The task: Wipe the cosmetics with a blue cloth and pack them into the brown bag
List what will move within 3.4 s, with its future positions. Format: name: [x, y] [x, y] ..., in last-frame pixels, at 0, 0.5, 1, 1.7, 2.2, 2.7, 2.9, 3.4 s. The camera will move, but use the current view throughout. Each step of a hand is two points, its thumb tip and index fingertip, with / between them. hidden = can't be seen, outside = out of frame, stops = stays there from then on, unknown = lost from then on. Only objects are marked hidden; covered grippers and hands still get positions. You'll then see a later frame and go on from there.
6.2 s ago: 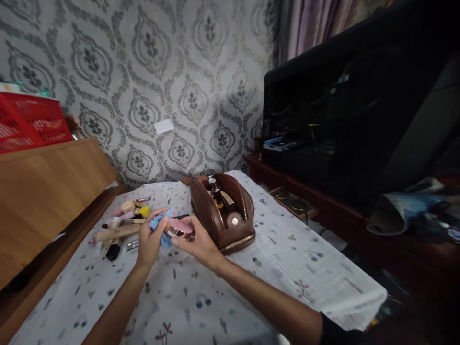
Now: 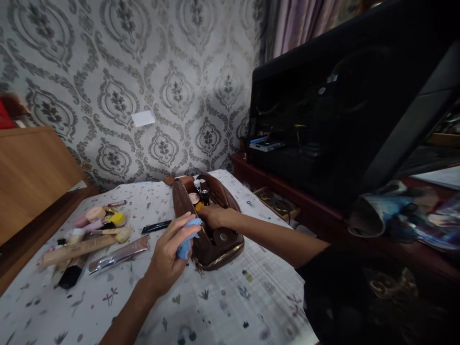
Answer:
blue cloth: [187, 240] [187, 240] [186, 239] [186, 240] [187, 240] [188, 237] [184, 243] [137, 258]
left hand: [189, 242]/[202, 230] [188, 242]/[201, 231] [189, 241]/[201, 230] [189, 241]/[200, 230] [190, 241]/[201, 230] [190, 242]/[201, 228] [180, 249]/[193, 226] [129, 263]/[140, 241]
right hand: [206, 228]/[202, 225] [203, 226]/[199, 224] [198, 218]/[193, 215] [201, 204]/[199, 204] [203, 226]/[198, 222] [202, 220]/[196, 219] [201, 218]/[195, 222] [217, 254]/[200, 228]

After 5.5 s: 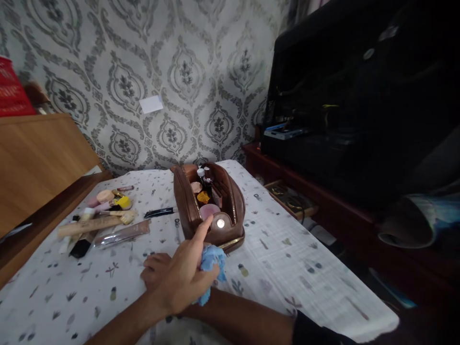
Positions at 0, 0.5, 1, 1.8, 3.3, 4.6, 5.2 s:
blue cloth: [212, 267] [215, 274] [215, 277] [219, 280] [173, 237] [147, 208] hidden
long peach cosmetic tube: [88, 225] [88, 225] [88, 225] [88, 225] [88, 225] [128, 209] [141, 205]
left hand: [204, 261]/[205, 221] [215, 274]/[231, 238] [216, 286]/[226, 232] [221, 291]/[232, 255] [172, 227]/[185, 222] [142, 208]/[150, 203] [112, 214]/[119, 204]

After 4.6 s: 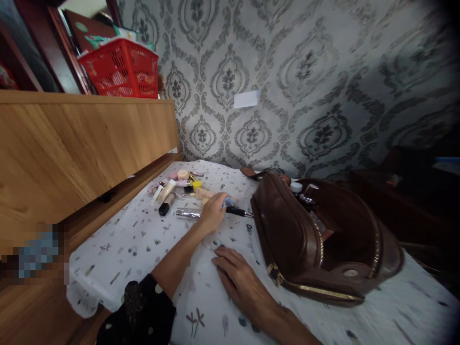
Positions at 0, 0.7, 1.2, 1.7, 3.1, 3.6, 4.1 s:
blue cloth: [227, 202] hidden hidden [164, 212] [170, 218] [165, 221] [163, 259]
foundation bottle with black cap: [167, 204] [167, 204] [167, 204] hidden hidden hidden [174, 265]
long peach cosmetic tube: [208, 196] [219, 196] stops
left hand: [223, 200]/[231, 199] [189, 192]/[195, 186] [185, 200]/[190, 193] [165, 197]/[166, 193] [169, 217]/[167, 212] [164, 220]/[163, 215] [184, 242]/[179, 241]

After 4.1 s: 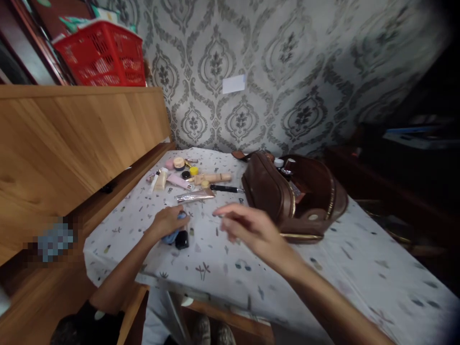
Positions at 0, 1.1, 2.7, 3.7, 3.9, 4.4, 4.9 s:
blue cloth: [172, 233] [213, 205] hidden [220, 219] [221, 218] [221, 221] [229, 208]
foundation bottle with black cap: [182, 236] [219, 219] [223, 212] [228, 211] [228, 212] [225, 217] [234, 212]
left hand: [188, 217]/[184, 218] [218, 201]/[217, 202] unknown
right hand: [218, 219]/[212, 215] [216, 226]/[215, 214] [228, 211]/[228, 206] [226, 215]/[223, 203] [221, 222]/[220, 203] [213, 235]/[216, 203] [226, 223]/[224, 197]

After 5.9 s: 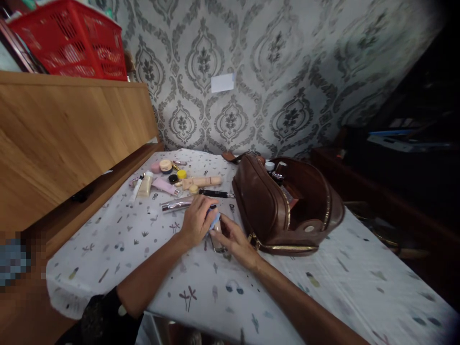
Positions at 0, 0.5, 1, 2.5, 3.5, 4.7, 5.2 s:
blue cloth: [215, 221] [214, 211] [202, 220] [215, 220] [211, 217] [210, 219] [208, 237]
foundation bottle with black cap: [216, 234] [216, 228] [218, 230] [226, 221] [227, 227] [226, 221] [227, 219]
left hand: [215, 207]/[218, 205] [215, 208]/[219, 204] [210, 197]/[216, 205] [218, 213]/[223, 210] [217, 206]/[217, 202] [218, 205]/[215, 204] [225, 228]/[218, 222]
right hand: [208, 230]/[205, 217] [208, 235]/[208, 216] [216, 222]/[211, 223] [227, 211]/[222, 212] [225, 213]/[222, 216] [228, 211]/[224, 211] [228, 210]/[224, 212]

